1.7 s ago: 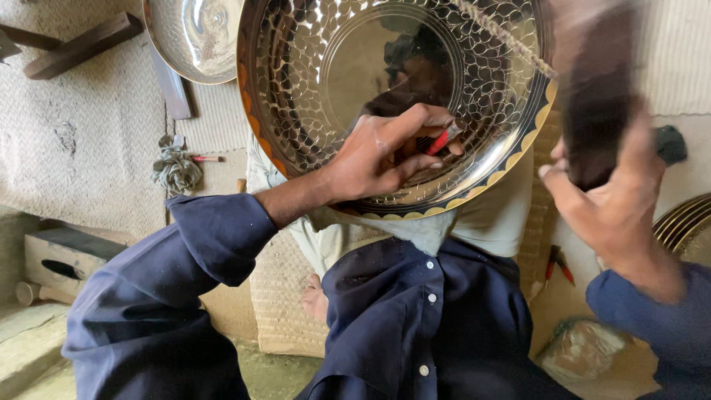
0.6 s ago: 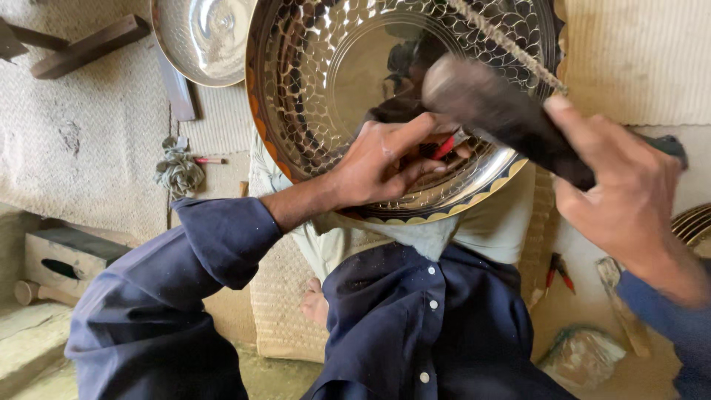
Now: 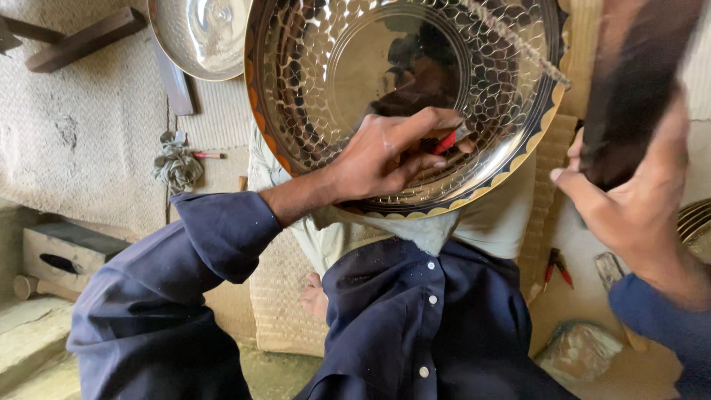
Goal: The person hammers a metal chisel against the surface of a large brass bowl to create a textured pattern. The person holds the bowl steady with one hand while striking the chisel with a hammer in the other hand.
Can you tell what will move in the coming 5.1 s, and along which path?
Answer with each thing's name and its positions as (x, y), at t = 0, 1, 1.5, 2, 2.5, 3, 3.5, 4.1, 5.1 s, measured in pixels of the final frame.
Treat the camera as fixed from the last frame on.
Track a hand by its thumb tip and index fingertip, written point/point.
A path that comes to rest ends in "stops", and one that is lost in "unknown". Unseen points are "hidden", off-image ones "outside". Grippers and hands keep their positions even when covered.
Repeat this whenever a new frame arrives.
red-taped metal chisel: (450, 140) (449, 139) (447, 139) (454, 148) (437, 104) (451, 136) (456, 139) (455, 137) (453, 134)
dark wooden mallet: (633, 89) (553, 118) (551, 120) (567, 119) (606, 132) (626, 166) (663, 240) (630, 112) (617, 113)
left hand: (440, 165)/(455, 120) (445, 167)/(456, 119) (446, 167)/(464, 124) (443, 167)/(473, 126) (436, 127)/(455, 90) (441, 156)/(467, 109) (444, 161)/(471, 117) (445, 159)/(471, 115) (445, 150)/(467, 111)
right hand: (556, 168)/(585, 103) (580, 178)/(608, 116) (579, 177)/(613, 125) (569, 180)/(598, 127) (568, 191)/(654, 141) (532, 203)/(577, 190) (629, 218)/(656, 218) (560, 171)/(631, 105) (593, 171)/(659, 134)

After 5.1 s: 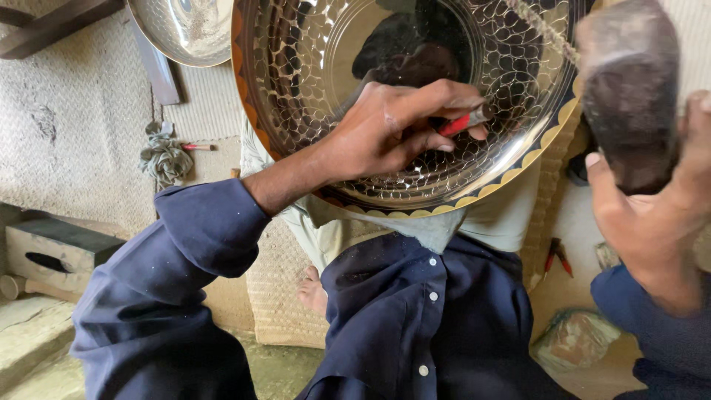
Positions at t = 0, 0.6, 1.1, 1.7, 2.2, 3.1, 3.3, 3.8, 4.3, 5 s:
red-taped metal chisel: (460, 123) (464, 122) (460, 119) (459, 124) (458, 126) (463, 123) (460, 121) (456, 125) (436, 91) (450, 143)
dark wooden mallet: (631, 98) (656, 93) (654, 94) (557, 100) (574, 90) (596, 89) (575, 98) (629, 79) (646, 87) (648, 138)
left hand: (451, 141)/(476, 98) (447, 140)/(477, 95) (449, 142)/(471, 93) (445, 143)/(472, 93) (445, 143)/(470, 96) (442, 138)/(476, 95) (445, 141)/(476, 92) (444, 146)/(476, 93) (431, 122)/(442, 75) (447, 170)/(458, 113)
right hand: (603, 160)/(677, 120) (588, 158)/(650, 86) (590, 156)/(657, 82) (575, 164)/(614, 91) (591, 160)/(640, 91) (594, 160)/(655, 80) (592, 167)/(633, 103) (588, 165)/(630, 83) (575, 168)/(658, 103) (562, 203)/(621, 168)

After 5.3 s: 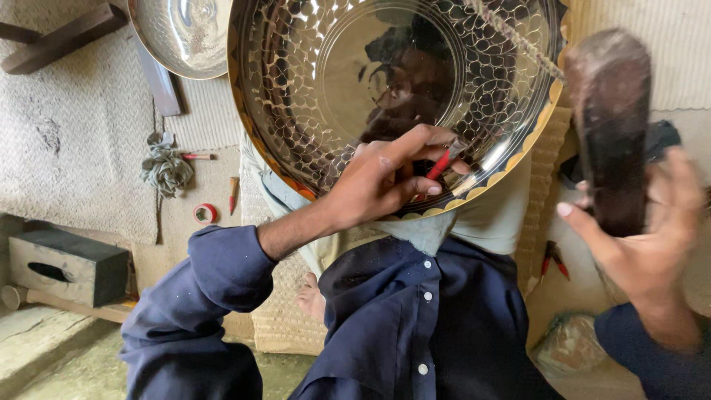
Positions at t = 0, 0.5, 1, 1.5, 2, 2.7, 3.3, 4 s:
dark wooden mallet: (613, 131) (612, 116) (554, 151) (530, 164) (554, 157) (601, 136) (527, 169) (544, 172)
right hand: (579, 210)/(671, 146) (578, 202)/(621, 129) (571, 213)/(568, 141) (573, 214)/(596, 138) (563, 214)/(585, 133) (560, 213)/(616, 125) (563, 212)/(594, 138) (562, 222)/(584, 142)

